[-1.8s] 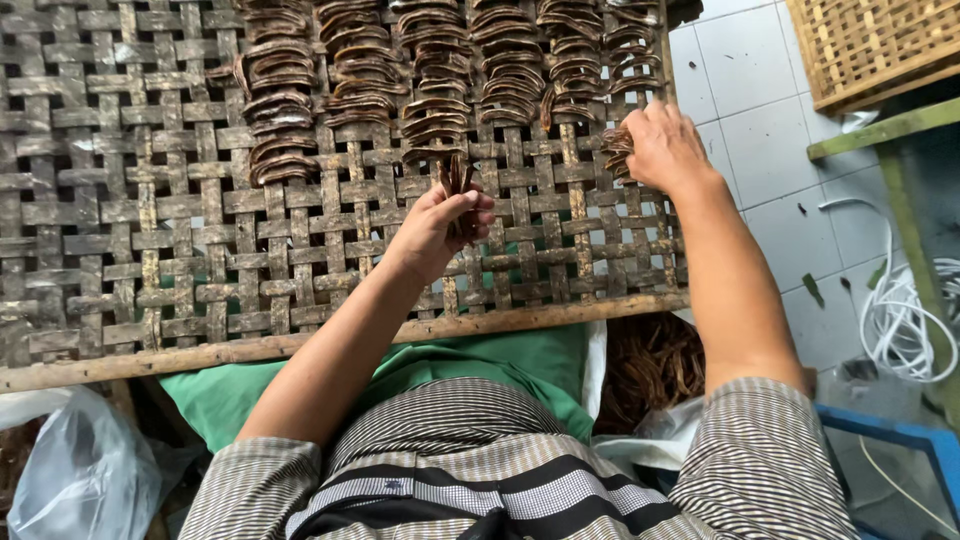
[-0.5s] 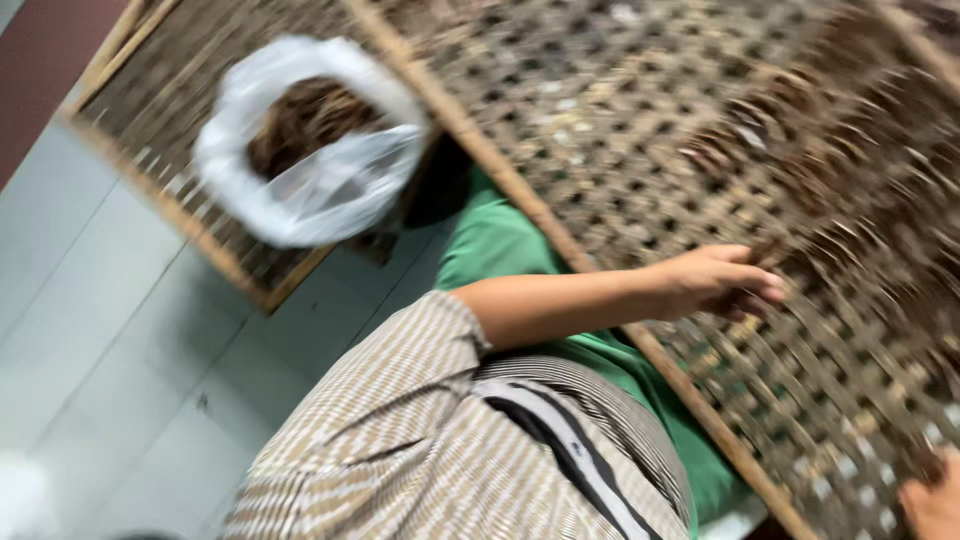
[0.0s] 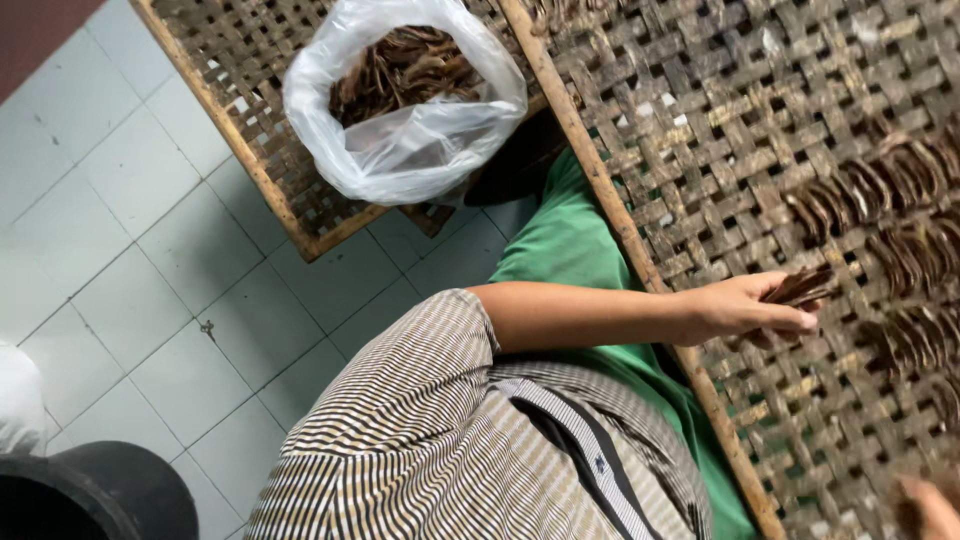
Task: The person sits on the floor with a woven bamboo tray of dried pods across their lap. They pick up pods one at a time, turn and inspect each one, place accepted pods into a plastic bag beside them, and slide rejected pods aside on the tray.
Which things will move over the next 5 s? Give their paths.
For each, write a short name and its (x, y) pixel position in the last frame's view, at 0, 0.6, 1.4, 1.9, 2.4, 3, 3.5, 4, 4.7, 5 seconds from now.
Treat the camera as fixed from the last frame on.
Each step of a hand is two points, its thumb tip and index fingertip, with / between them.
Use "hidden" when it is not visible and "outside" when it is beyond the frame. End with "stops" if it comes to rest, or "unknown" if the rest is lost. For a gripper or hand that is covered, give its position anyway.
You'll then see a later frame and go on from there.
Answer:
bunch of dried brown pods: (798, 288) (677, 219) (386, 49) hidden hidden hidden hidden hidden hidden hidden
left hand: (813, 323)/(809, 318) (671, 192)/(709, 186) (398, 45)/(390, 10) (409, 38)/outside (791, 146)/(805, 144) (812, 222)/(862, 219) (837, 228)/(858, 231) (921, 229)/(936, 225) (865, 222)/(897, 218) outside
right hand: (880, 458)/(891, 447) (733, 267)/(720, 210) (845, 389)/(839, 373) (908, 372)/(929, 367) (933, 358)/(950, 343) (945, 358)/(952, 340) (948, 361)/outside outside outside outside

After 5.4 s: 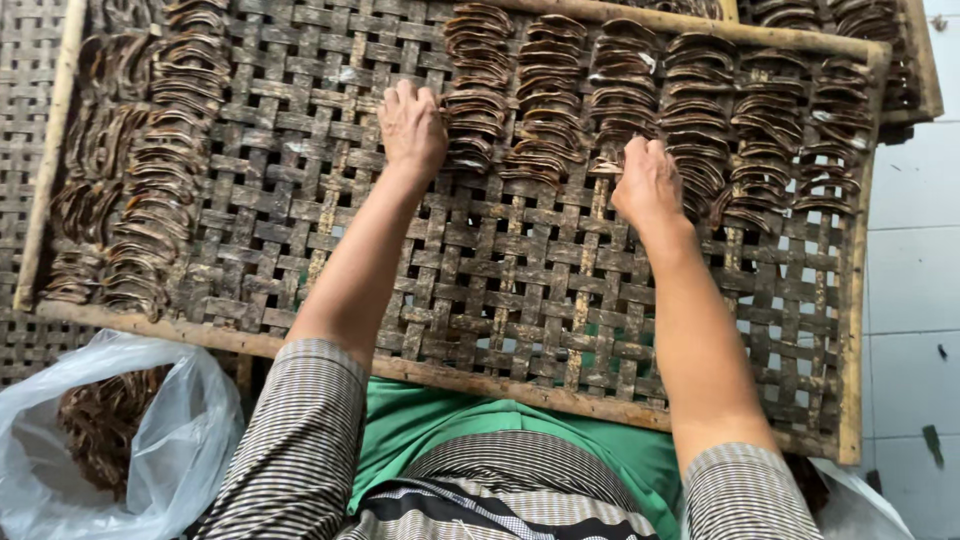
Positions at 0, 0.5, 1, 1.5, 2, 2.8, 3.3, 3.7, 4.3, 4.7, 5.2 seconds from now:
bunch of dried brown pods: hidden hidden (487, 143) (478, 150) (396, 139) (444, 167) (456, 158) (457, 239) (363, 461) (416, 398) (214, 426)
left hand: (440, 108)/(428, 95) (414, 116)/(429, 93) (470, 139)/(498, 112) (458, 157)/(479, 130) (403, 125)/(404, 114) (439, 143)/(449, 134) (446, 158)/(452, 144) (451, 231)/(451, 217) (346, 434)/(362, 429) (364, 373)/(392, 342) (221, 426)/(265, 364)
right hand: (630, 175)/(632, 152) (643, 156)/(642, 132) (628, 140)/(628, 112) (586, 128)/(583, 112) (557, 137)/(548, 117) (533, 178)/(527, 151) (522, 207)/(520, 176) (452, 246)/(469, 212) (369, 484)/(369, 424) (415, 386)/(433, 343) (229, 437)/(270, 315)

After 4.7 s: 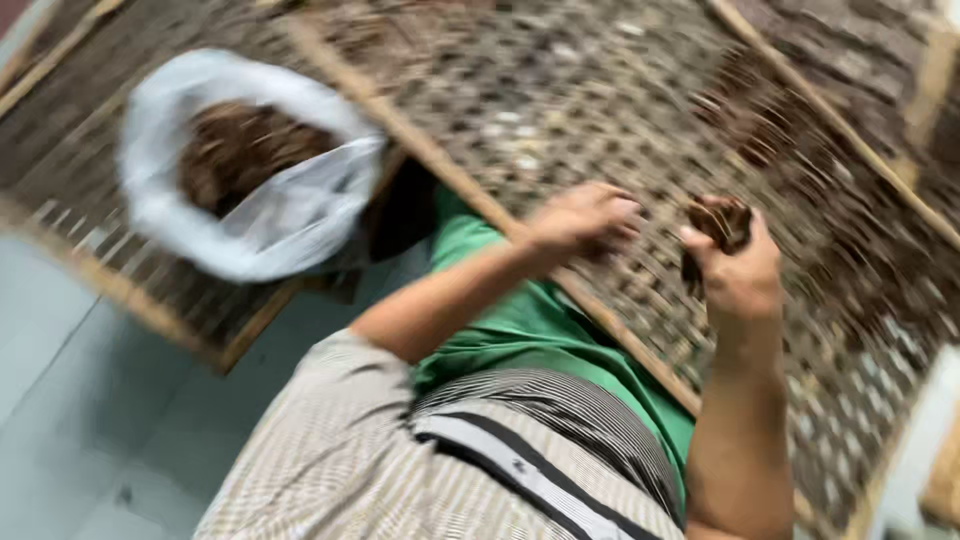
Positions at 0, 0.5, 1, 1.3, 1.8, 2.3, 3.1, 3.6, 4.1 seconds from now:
bunch of dried brown pods: (717, 228) (537, 149) (381, 136) (210, 129) (245, 140) hidden hidden hidden hidden
left hand: (624, 206)/(630, 207) (525, 159)/(552, 147) (314, 122)/(363, 97) (227, 82)/(179, 80) (305, 130)/(280, 92) (435, 160)/(434, 151) (424, 152)/(420, 150) (430, 150)/(426, 148) (432, 136)/(427, 134)
right hand: (687, 231)/(708, 213) (552, 163)/(587, 114) (553, 177)/(579, 139) (686, 233)/(688, 225) (718, 290)/(733, 287) (718, 306)/(743, 299) (704, 302)/(727, 292) (707, 291)/(730, 281) (718, 292)/(740, 282)

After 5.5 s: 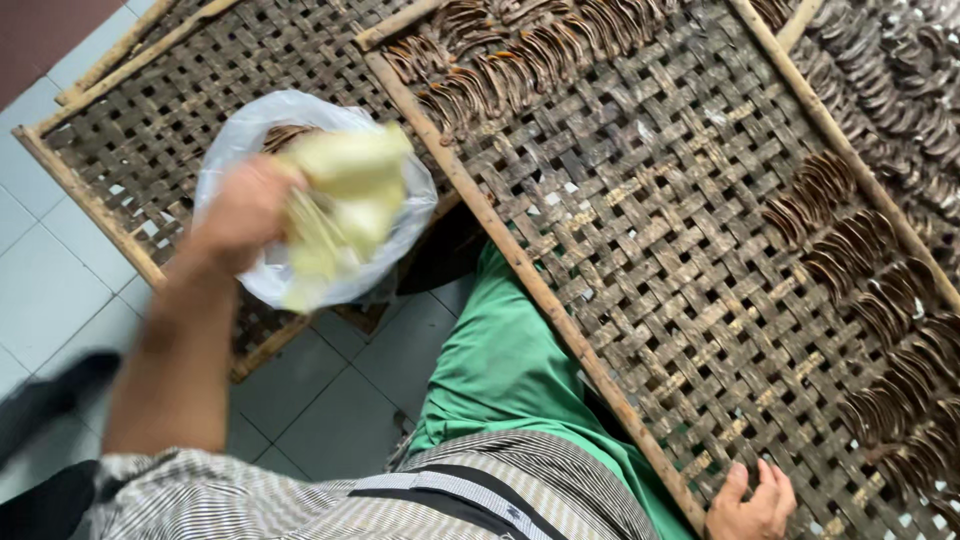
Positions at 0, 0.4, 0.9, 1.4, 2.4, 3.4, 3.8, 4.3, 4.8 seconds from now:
bunch of dried brown pods: hidden hidden hidden hidden hidden (881, 479) (889, 482) (904, 493) (900, 487)
yellow-green plastic bag: (342, 202) (228, 7) (262, 60) (304, 126) stops
left hand: (290, 179)/(305, 191) outside unknown
right hand: (739, 465)/(758, 466) (731, 444)/(756, 443) (745, 460)/(757, 459) (856, 431)/(865, 425) (914, 448)/(924, 435) (900, 491)/(883, 466) (915, 489)/(893, 476) (908, 512)/(919, 493) (918, 505)/(921, 489)

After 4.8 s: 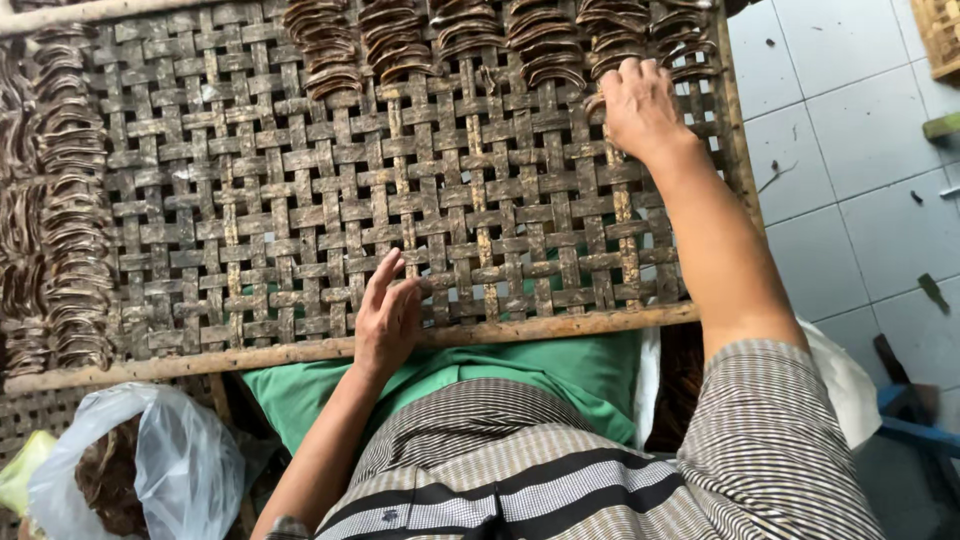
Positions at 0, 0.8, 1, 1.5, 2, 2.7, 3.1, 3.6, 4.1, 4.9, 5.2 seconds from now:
bunch of dried brown pods: (603, 105) (675, 63) (667, 58) (670, 35) (636, 23) (618, 63) (637, 45) (623, 42) (647, 33) (666, 3) (588, 57)
left hand: (415, 290)/(414, 279) (432, 267)/(430, 252) (499, 175)/(502, 152) (563, 78)/(583, 48) (571, 23)/(567, 14) (557, 51)/(564, 38) (553, 46)/(566, 19) (518, 51)/(509, 32) (483, 68)/(488, 59) (474, 27)/(476, 3) (486, 13)/(486, 18)
right hand: (622, 101)/(612, 87) (683, 55)/(682, 40) (677, 41)/(681, 29) (688, 17)/(680, 3) outside (647, 50)/(633, 43) (657, 43)/(637, 33) (647, 38)/(632, 31) (675, 22)/(664, 19) outside outside

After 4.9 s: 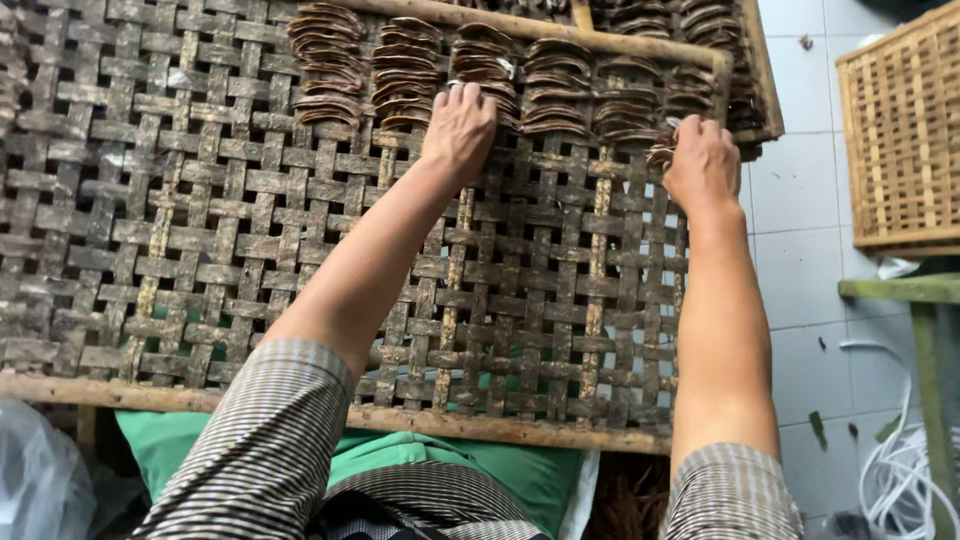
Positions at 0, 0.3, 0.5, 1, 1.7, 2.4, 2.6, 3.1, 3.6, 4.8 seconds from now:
bunch of dried brown pods: (663, 153) (582, 184) (523, 208) (349, 275) (331, 297) (225, 361) (216, 381) (240, 370) (234, 383) outside
left hand: (479, 122)/(486, 100) (494, 115)/(493, 117) (499, 130)/(493, 116) (344, 257)/(358, 255) (312, 264)/(356, 245) (168, 350)/(230, 312) (152, 350)/(221, 314) (217, 349)/(240, 320) (231, 371)/(247, 343) outside
right hand: (679, 150)/(683, 128) (666, 131)/(680, 123) (659, 156)/(669, 140) (510, 146)/(524, 121) (268, 334)/(298, 265) (211, 395)/(228, 349) (202, 373)/(195, 344) (265, 320)/(268, 304) (273, 308)/(287, 296) (354, 358)/(348, 322)

